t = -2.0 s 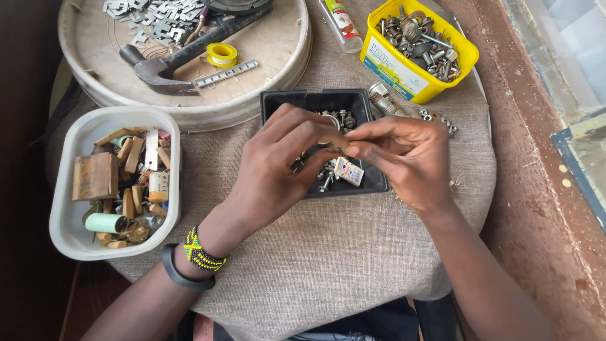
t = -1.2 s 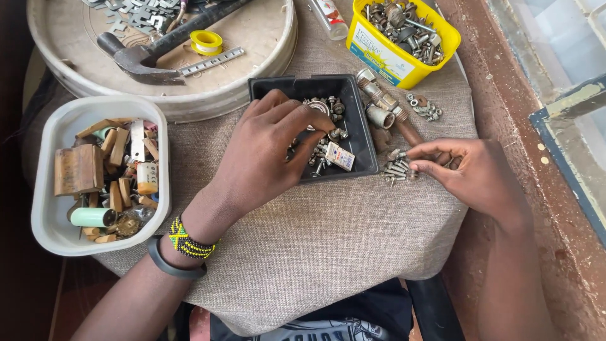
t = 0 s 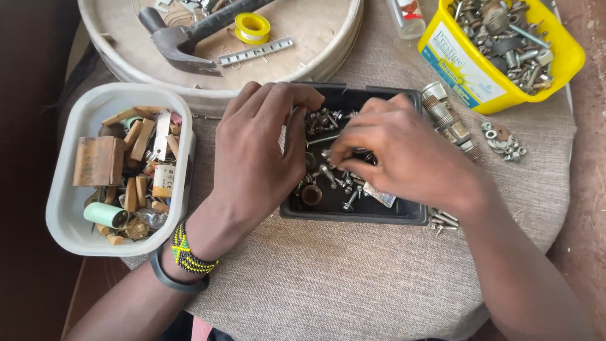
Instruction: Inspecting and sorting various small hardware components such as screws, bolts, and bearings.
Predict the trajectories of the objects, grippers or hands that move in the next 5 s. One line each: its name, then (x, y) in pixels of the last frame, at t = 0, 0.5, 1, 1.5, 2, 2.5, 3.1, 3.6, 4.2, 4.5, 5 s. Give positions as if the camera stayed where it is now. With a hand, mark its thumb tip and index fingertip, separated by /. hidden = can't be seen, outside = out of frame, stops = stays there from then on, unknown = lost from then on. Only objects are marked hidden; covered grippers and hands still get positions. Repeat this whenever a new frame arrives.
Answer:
long silver screw with washer head: (323, 139) (323, 139) (334, 101) (349, 112) (341, 120) (342, 121) (351, 114) (349, 140) (340, 133) (369, 141) (373, 151)
left hand: (295, 107)/(314, 104) (296, 111)/(313, 107) (325, 107)/(332, 85) (340, 123)/(342, 97) (336, 130)/(337, 117) (331, 126)/(326, 144) (339, 129)/(336, 109) (363, 148)/(327, 130) (330, 126)/(316, 152) (328, 125)/(323, 157) (345, 146)/(330, 148)
right hand: (335, 174)/(332, 165) (330, 148)/(327, 140) (344, 115)/(347, 100) (358, 110)/(354, 98) (351, 112)/(344, 106) (355, 115)/(345, 105) (360, 119)/(354, 111) (365, 132)/(345, 132) (345, 132)/(340, 124) (344, 132)/(344, 120) (354, 140)/(352, 137)

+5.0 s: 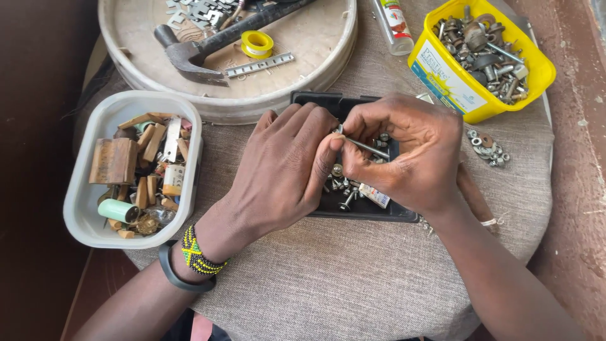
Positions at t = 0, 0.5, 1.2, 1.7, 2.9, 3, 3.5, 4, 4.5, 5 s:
long silver screw with washer head: (364, 146) (360, 132) (313, 131) (352, 116) (336, 136) (335, 135) (348, 124) (335, 132) (344, 125) (346, 124)
left hand: (339, 141)/(326, 146) (316, 121)/(313, 152) (326, 117)/(332, 163) (331, 126)/(338, 118) (340, 138)/(340, 131) (339, 137)/(339, 130) (326, 150)/(342, 123) (302, 156)/(331, 145) (326, 131)/(329, 123) (335, 137)/(332, 132)
right hand: (347, 139)/(345, 136) (339, 136)/(338, 115) (340, 144)/(341, 112) (365, 107)/(361, 84) (346, 140)/(349, 128) (346, 135)/(350, 127) (347, 135)/(350, 105) (360, 122)/(335, 124) (348, 134)/(353, 109) (349, 132)/(352, 104)

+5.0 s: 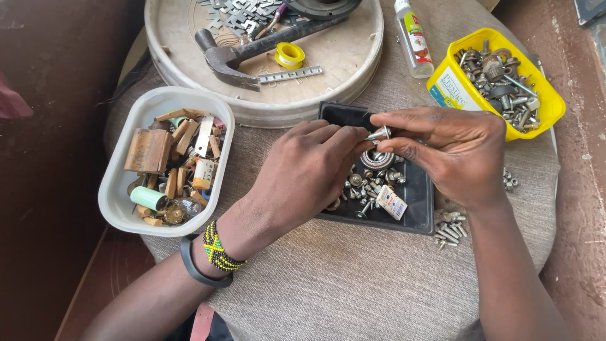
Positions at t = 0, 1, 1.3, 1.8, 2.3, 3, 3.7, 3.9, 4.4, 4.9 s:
long silver screw with washer head: (376, 135) (392, 143) (409, 125) (378, 129) (397, 141) (373, 138) (493, 199) (507, 209) (465, 198) (474, 209)
left hand: (366, 147)/(363, 142) (384, 160)/(377, 147) (385, 157)/(376, 151) (359, 135)/(384, 110) (362, 148)/(380, 119) (355, 135)/(373, 132) (398, 180)/(405, 170) (401, 181)/(400, 177) (366, 135)/(374, 131) (373, 176)/(351, 169)
right hand: (378, 143)/(383, 118) (396, 156)/(389, 123) (416, 118)/(392, 127) (377, 138)/(365, 136) (379, 143)/(368, 133) (379, 132)/(372, 133) (502, 205)/(499, 194) (504, 220)/(509, 199) (474, 203)/(473, 198) (476, 205)/(473, 203)

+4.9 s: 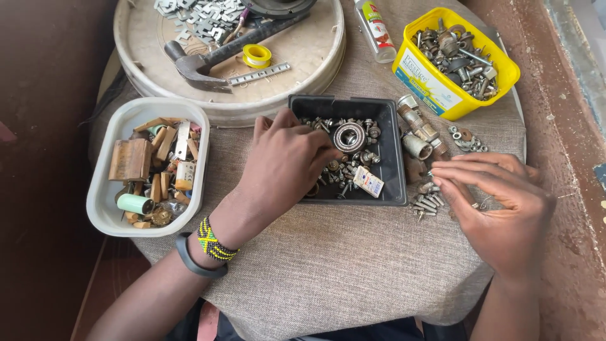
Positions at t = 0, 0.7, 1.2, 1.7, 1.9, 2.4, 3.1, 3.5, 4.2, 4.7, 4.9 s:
long silver screw with washer head: (440, 177) (450, 192) hidden hidden hidden hidden hidden hidden hidden hidden hidden
short bolt with washer: hidden (364, 116) (358, 121) (362, 128) (359, 126) (362, 132) (366, 139) (365, 123) (364, 130) (364, 135) (358, 137)
left hand: (345, 159)/(325, 156) (356, 119)/(356, 106) (353, 122)/(360, 108) (351, 135)/(361, 117) (353, 133)/(361, 114) (355, 128)/(359, 132) (357, 142)/(363, 136) (355, 130)/(366, 111) (362, 138)/(367, 117) (366, 146)/(347, 140) (355, 126)/(339, 141)
right hand: (439, 173)/(436, 171) (376, 118)/(371, 96) (369, 130)/(369, 115) (372, 128)/(363, 125) (371, 131)/(364, 122) (363, 132)/(357, 125) (366, 141)/(364, 136) (363, 140)/(361, 155) (373, 134)/(366, 154) (370, 139)/(352, 153) (376, 137)/(359, 148)

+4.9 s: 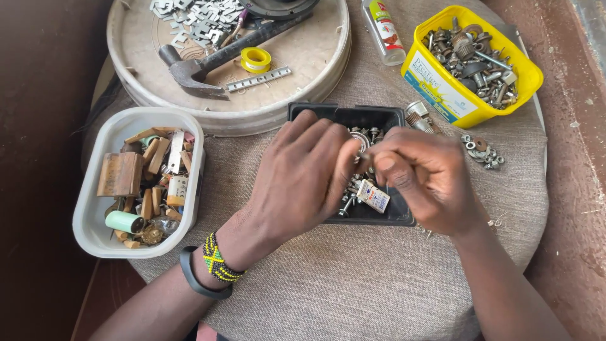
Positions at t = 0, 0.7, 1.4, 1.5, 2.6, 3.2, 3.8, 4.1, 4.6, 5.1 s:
short bolt with washer: (360, 158) (362, 134) (369, 141) (368, 143) (365, 154) (364, 148) stops
left hand: (357, 149)/(339, 162) (365, 145)/(348, 127) (355, 144)/(351, 146) (361, 151)/(359, 137) (363, 159)/(356, 157) (356, 148)/(363, 145) (360, 152)/(358, 149) (360, 153)/(358, 147) (360, 152)/(358, 147) (356, 160)/(357, 152)
right hand: (380, 160)/(362, 167) (368, 140)/(365, 123) (370, 150)/(384, 129) (373, 151)/(386, 131) (364, 163)/(374, 150) (362, 155)/(369, 140) (370, 155)/(376, 133) (364, 158)/(376, 136) (370, 152)/(367, 143) (367, 154)/(369, 137)

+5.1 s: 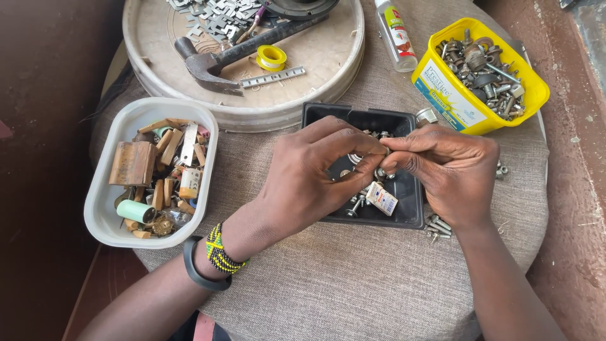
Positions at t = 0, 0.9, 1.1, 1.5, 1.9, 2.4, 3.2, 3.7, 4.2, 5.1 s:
left hand: (377, 161)/(381, 153) (371, 151)/(367, 159) (377, 147)/(367, 162) (384, 151)/(376, 153) (386, 156)/(377, 149) (380, 159)/(371, 152) (378, 156)/(388, 143) (382, 166)/(369, 167) (378, 151)/(357, 166) (315, 104)/(328, 135)
right hand: (386, 156)/(388, 139) (383, 152)/(389, 138) (383, 154)/(393, 133) (398, 144)/(398, 133) (394, 147)/(398, 141) (390, 150)/(390, 143) (412, 138)/(411, 132) (387, 161)/(388, 154) (383, 156)/(385, 135) (333, 198)/(332, 186)

